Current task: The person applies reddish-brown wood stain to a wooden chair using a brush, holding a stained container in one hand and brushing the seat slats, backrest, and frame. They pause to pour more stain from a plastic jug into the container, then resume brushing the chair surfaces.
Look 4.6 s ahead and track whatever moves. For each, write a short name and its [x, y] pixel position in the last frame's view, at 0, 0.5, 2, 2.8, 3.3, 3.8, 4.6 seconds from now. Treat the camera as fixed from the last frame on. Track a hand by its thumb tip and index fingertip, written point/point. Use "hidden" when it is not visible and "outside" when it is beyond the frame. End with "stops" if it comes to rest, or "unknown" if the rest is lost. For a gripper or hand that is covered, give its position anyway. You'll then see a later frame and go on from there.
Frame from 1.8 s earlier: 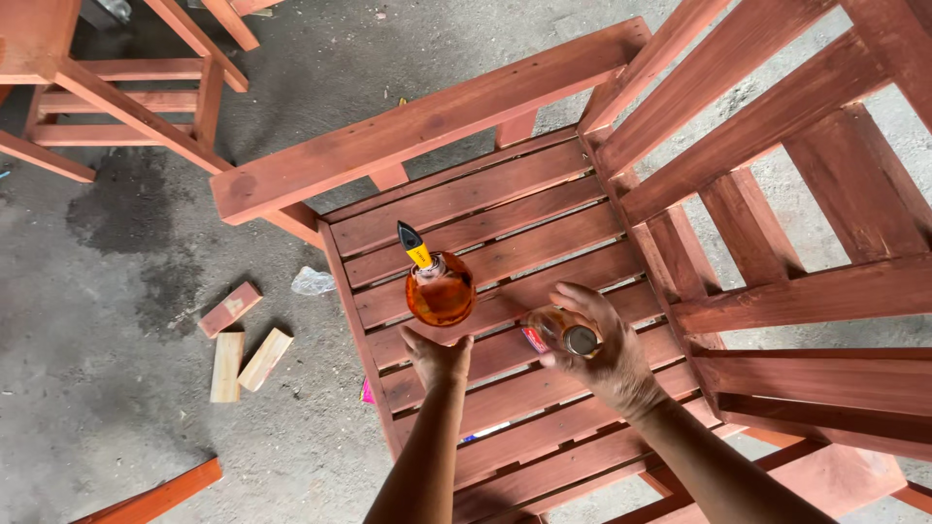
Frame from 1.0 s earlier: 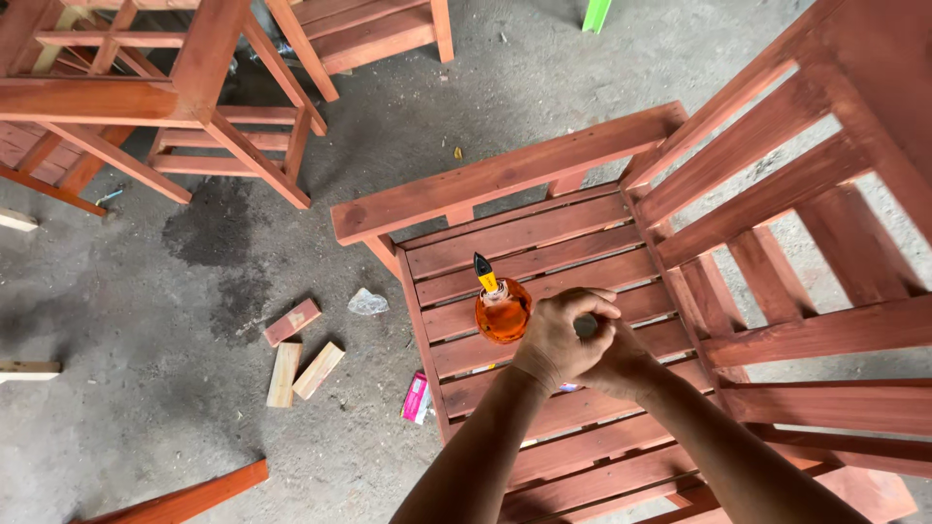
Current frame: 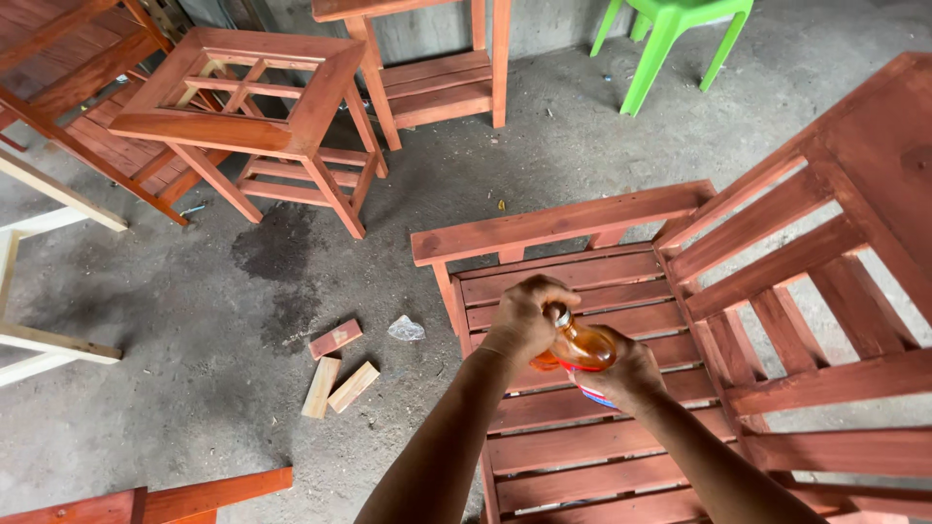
paintbrush with yellow and black handle: [539, 308] [539, 308] [539, 308] [528, 315] [524, 321] [522, 324] [524, 311]
varnish bottle with red label: [588, 360] [599, 343] [588, 357] [600, 354] [597, 353] [595, 348] [588, 341]
left hand: [566, 316]/[578, 301] [566, 306]/[563, 301] [504, 326]/[496, 323] [547, 316]/[543, 318] [542, 323]/[535, 320] [540, 323]/[533, 319] [535, 329]/[529, 323]
right hand: [571, 373]/[585, 330] [586, 366]/[585, 320] [603, 382]/[591, 346] [599, 372]/[585, 342] [599, 369]/[580, 339] [597, 358]/[584, 347] [592, 352]/[570, 327]

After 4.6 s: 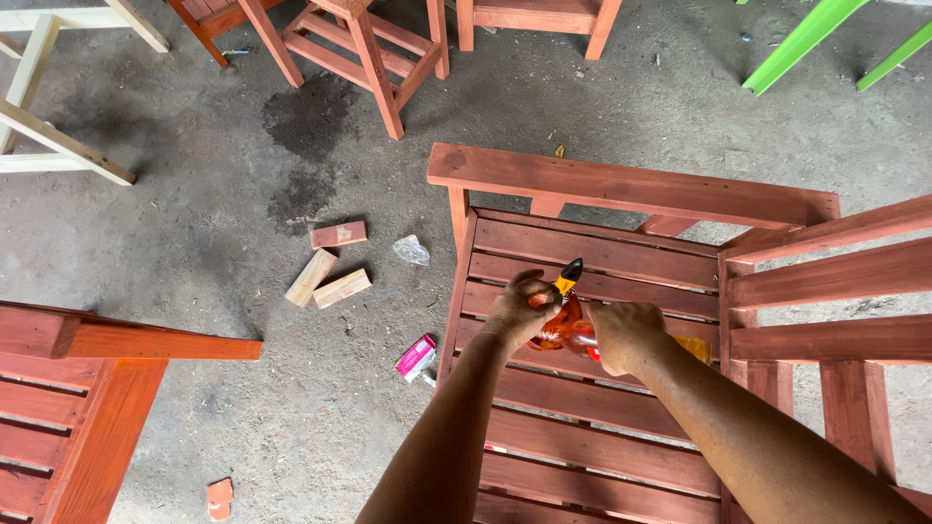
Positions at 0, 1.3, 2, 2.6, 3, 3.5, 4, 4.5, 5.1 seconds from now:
varnish bottle with red label: [619, 342] [589, 325] [578, 312] [574, 306] [580, 307] [573, 298] [560, 292] stops
left hand: [563, 305]/[558, 296] [551, 316]/[548, 304] [534, 308]/[536, 313] [528, 309]/[531, 313] [531, 315]/[523, 312] [529, 290]/[529, 282] [521, 284]/[520, 279] [518, 286]/[518, 279] [515, 291]/[517, 285]
right hand: [619, 356]/[604, 318] [600, 329]/[593, 306] [588, 314]/[570, 287] [598, 327]/[605, 278] [596, 326]/[608, 283] [579, 305]/[588, 251] [570, 301]/[572, 246] stops

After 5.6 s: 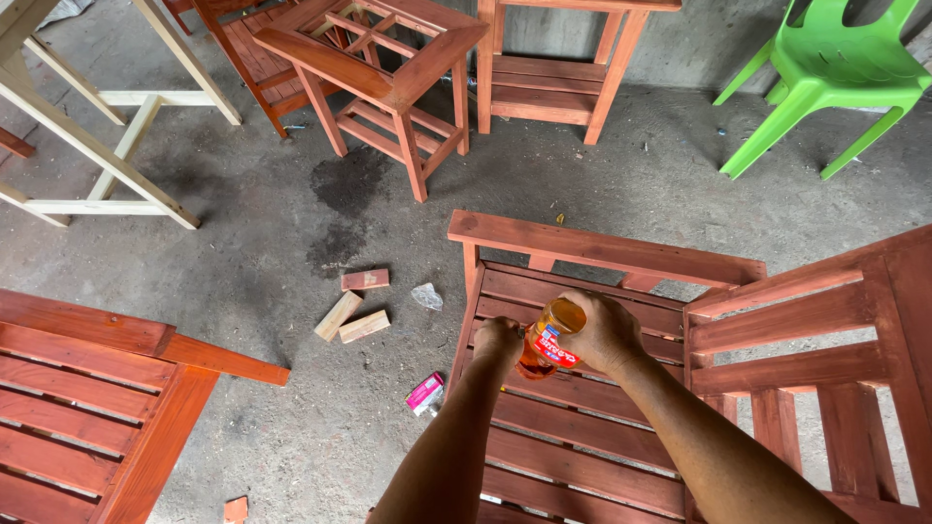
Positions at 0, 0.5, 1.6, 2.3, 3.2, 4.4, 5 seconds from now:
varnish bottle with red label: [555, 335] [558, 336] [565, 335] [608, 360] [591, 402] [622, 359] [619, 361]
left hand: [515, 334]/[519, 330] [517, 336]/[522, 333] [517, 341]/[518, 337] [519, 347]/[519, 337] [542, 350]/[547, 332] [564, 409]/[526, 324] [544, 399]/[515, 343]
right hand: [561, 342]/[563, 299] [563, 344]/[565, 301] [571, 343]/[575, 300] [649, 358]/[644, 348] [614, 445]/[599, 390] [610, 384]/[637, 366] [615, 412]/[646, 411]

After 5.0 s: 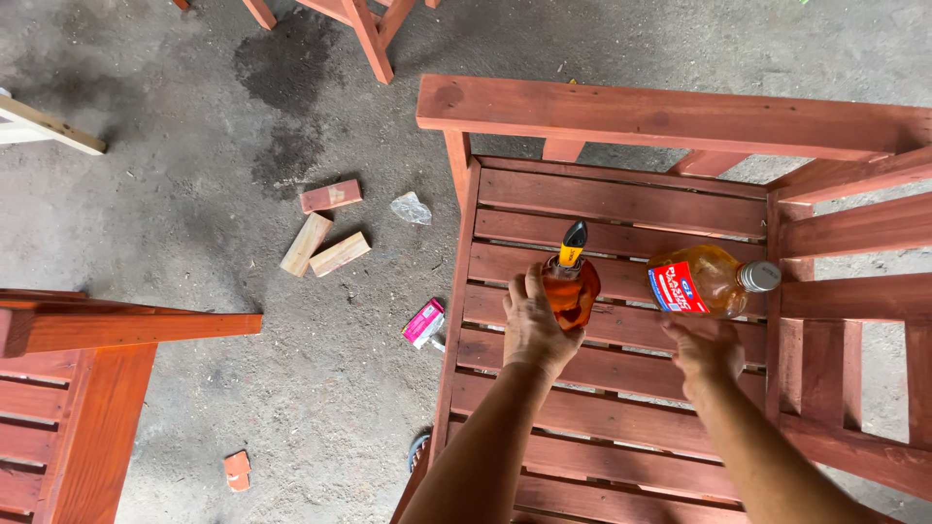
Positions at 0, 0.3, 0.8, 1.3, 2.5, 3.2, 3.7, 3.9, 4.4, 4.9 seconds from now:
orange-stained plastic cup: [568, 293] [568, 311] [433, 274] [67, 253] outside outside outside outside outside outside
paintbrush with yellow and black handle: [569, 255] [566, 270] [383, 213] outside hidden hidden hidden hidden hidden hidden
left hand: [582, 334]/[537, 264] [581, 354]/[539, 269] [479, 337]/[340, 224] [281, 290]/outside outside outside outside outside outside outside
right hand: [664, 328]/[702, 323] [618, 294]/[599, 291] [509, 211]/[476, 223] [98, 131]/[145, 157] outside unknown

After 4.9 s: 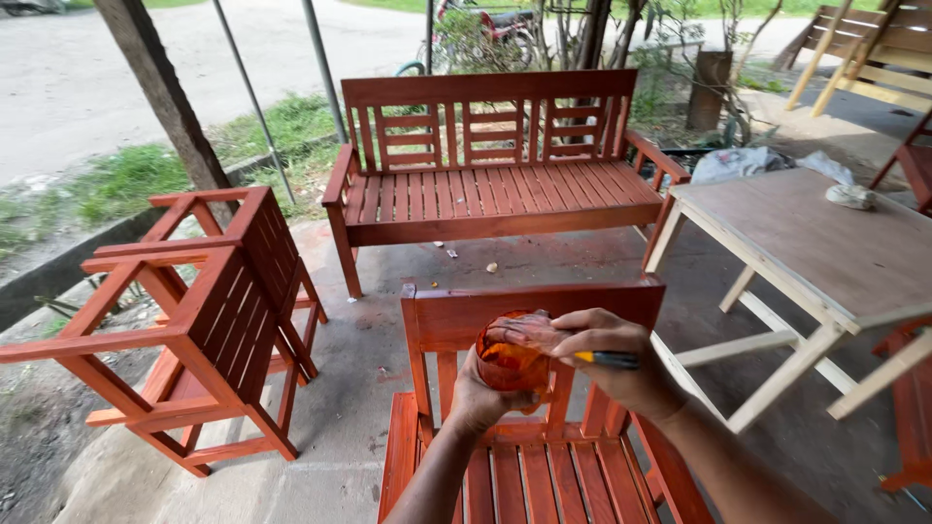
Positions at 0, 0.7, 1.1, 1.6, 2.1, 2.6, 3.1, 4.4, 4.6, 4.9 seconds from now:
orange-stained plastic cup: [514, 354] [529, 332] [504, 347] [460, 376] [397, 375] [434, 373] [489, 367] [370, 384] [393, 383] [454, 374]
paintbrush with yellow and black handle: [561, 345] [575, 315] [576, 314] [548, 348] [463, 347] [548, 335] [687, 342] [420, 382] [469, 370] [581, 366]
left hand: [539, 387]/[511, 333] [553, 369]/[520, 319] [521, 381]/[496, 332] [474, 411]/[455, 363] [422, 403]/[390, 368] [460, 401]/[429, 367] [517, 394]/[478, 360] [401, 403]/[358, 382] [423, 402]/[377, 380] [486, 396]/[440, 369]
right hand: [564, 363]/[561, 355] [584, 333]/[578, 328] [597, 318]/[602, 309] [567, 358]/[566, 350] [473, 358]/[478, 351] [559, 345]/[566, 340] [698, 355]/[710, 352] [422, 409]/[420, 405] [474, 390]/[472, 389] [587, 383]/[590, 378]

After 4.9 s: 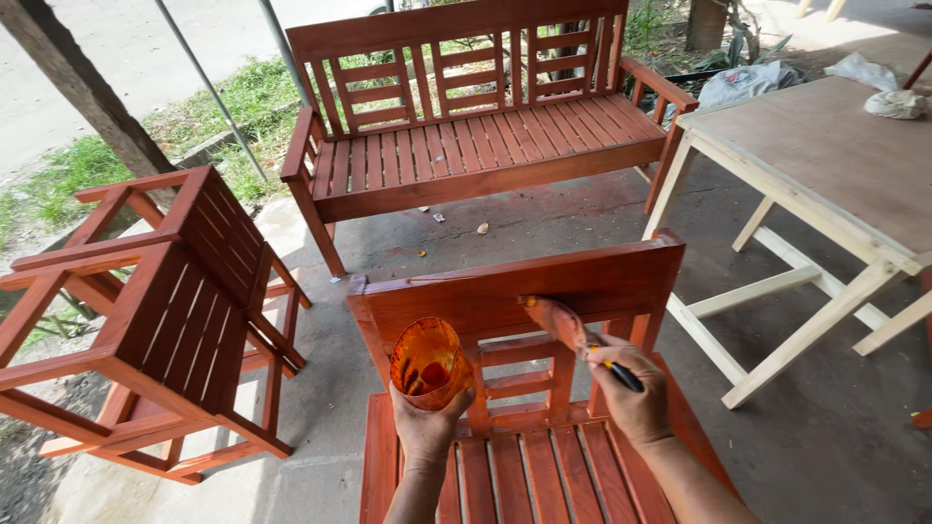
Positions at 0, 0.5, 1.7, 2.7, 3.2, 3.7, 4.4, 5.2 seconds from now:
orange-stained plastic cup: [431, 365] [465, 368] [326, 396] [465, 369] [469, 371] [476, 372] [462, 387] [480, 382]
paintbrush with yellow and black handle: [582, 342] [714, 342] [423, 385] [644, 356] [636, 365] [639, 375] [594, 350] [600, 361]
left hand: [470, 389]/[415, 361] [505, 388]/[449, 360] [364, 414]/[313, 395] [504, 390]/[447, 366] [507, 393]/[452, 367] [513, 393]/[456, 367] [501, 405]/[445, 382] [517, 406]/[462, 379]
right hand: [591, 362]/[594, 356] [710, 356]/[716, 355] [423, 402]/[420, 401] [648, 370]/[647, 367] [650, 399]/[642, 395] [649, 420]/[643, 422] [604, 401]/[597, 404] [622, 421]/[627, 427]

